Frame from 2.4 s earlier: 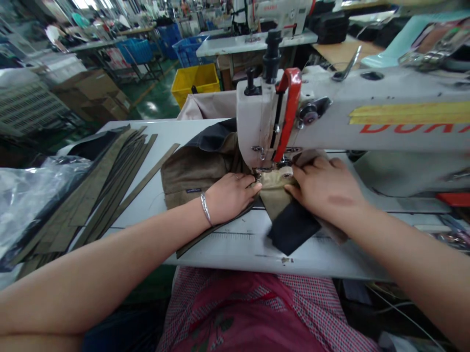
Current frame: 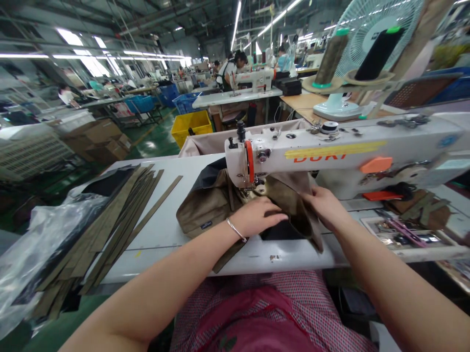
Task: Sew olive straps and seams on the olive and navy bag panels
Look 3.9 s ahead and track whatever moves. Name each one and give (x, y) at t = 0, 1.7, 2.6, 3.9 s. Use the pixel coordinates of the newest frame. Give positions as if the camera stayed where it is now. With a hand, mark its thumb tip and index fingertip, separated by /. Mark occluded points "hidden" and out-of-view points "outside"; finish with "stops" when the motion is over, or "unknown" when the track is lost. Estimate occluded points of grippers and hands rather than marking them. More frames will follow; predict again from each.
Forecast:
olive and navy bag: (246, 200) (239, 209) (243, 210) (237, 215)
left hand: (283, 223)/(283, 217) (275, 242)/(278, 234) (270, 243)/(276, 238) (247, 218)/(246, 212)

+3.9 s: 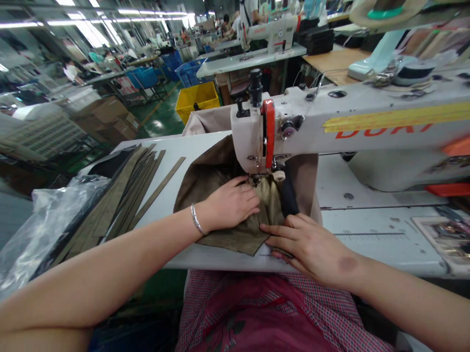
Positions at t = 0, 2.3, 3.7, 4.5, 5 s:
olive and navy bag: (246, 205) (246, 191) (239, 184) (227, 176) (228, 183)
left hand: (258, 210)/(257, 202) (249, 225)/(261, 206) (246, 227)/(263, 195) (232, 217)/(261, 194) unknown
right hand: (276, 251)/(264, 243) (286, 263)/(269, 246) (285, 256)/(263, 226) (291, 221)/(281, 211) (274, 241)/(269, 230)

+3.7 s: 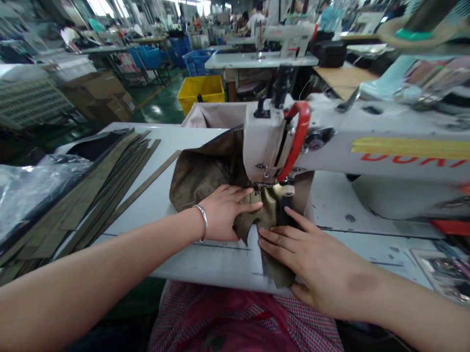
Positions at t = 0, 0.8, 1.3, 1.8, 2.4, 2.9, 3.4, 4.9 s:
olive and navy bag: (239, 191) (226, 181) (226, 188) (235, 208) (245, 201) (243, 208) (244, 208) (240, 184)
left hand: (240, 239)/(262, 205) (226, 227)/(260, 204) unknown
right hand: (281, 279)/(260, 241) (291, 240)/(281, 227) (268, 257)/(264, 244) (273, 278)/(261, 250) (279, 275)/(263, 255) (277, 288)/(266, 275) (275, 292)/(265, 280) (269, 245)/(268, 247)

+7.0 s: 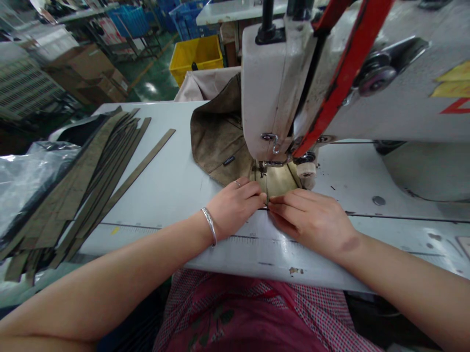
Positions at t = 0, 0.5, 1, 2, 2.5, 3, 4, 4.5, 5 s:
olive and navy bag: (236, 152) (237, 148) (235, 141) (231, 124) (228, 125) (157, 151) (172, 192) (170, 192) (160, 223)
left hand: (264, 205)/(266, 202) (259, 207)/(265, 206) (257, 200)/(265, 200) (255, 183)/(264, 182) (205, 133)/(196, 122) (176, 222)/(172, 171) (89, 191)/(85, 173) (233, 207)/(253, 193) (254, 201)/(265, 183)
right hand: (275, 215)/(273, 212) (277, 216)/(272, 211) (276, 213)/(270, 204) (276, 198)/(272, 187) (276, 199)/(271, 186) (256, 217)/(251, 187) (231, 260)/(225, 242) (222, 263)/(224, 261) (236, 280)/(242, 284)

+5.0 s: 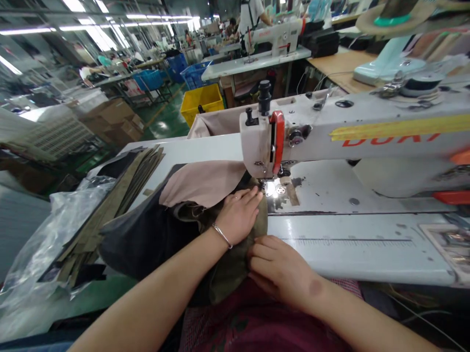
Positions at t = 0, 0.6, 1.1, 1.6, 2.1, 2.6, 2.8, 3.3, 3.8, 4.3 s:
olive and navy bag: (189, 227) (217, 200) (207, 206) (183, 218) (183, 218) (189, 216) (190, 217) (190, 217) (190, 219) (192, 215)
short olive strap: hidden hidden outside (355, 253) (274, 249) (238, 193) (238, 190) (236, 190) (235, 189) (235, 186)
left hand: (258, 209)/(266, 194) (255, 208)/(262, 193) (251, 215)/(262, 200) (327, 245)/(340, 249) (269, 210)/(285, 217) (260, 197)/(262, 194) (260, 197)/(263, 195) (259, 191)/(265, 193) (258, 190)/(265, 195) (258, 187)/(265, 192)
right hand: (249, 270)/(254, 274) outside outside (413, 295)/(406, 271) (295, 288)/(294, 286) (277, 205)/(276, 205) (280, 202)/(274, 200) (281, 200)/(271, 194) (280, 200)/(269, 194) (278, 200)/(273, 194)

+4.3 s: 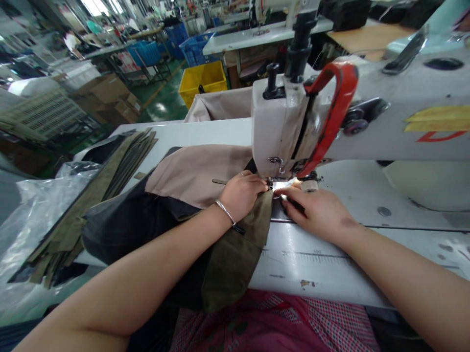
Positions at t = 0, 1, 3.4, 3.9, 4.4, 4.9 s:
olive and navy bag: (182, 217) (200, 218) hidden hidden hidden hidden
navy panel with olive trim: hidden hidden outside outside hidden (209, 287)
left hand: (263, 187)/(270, 193) (174, 218)/(193, 186) outside unknown

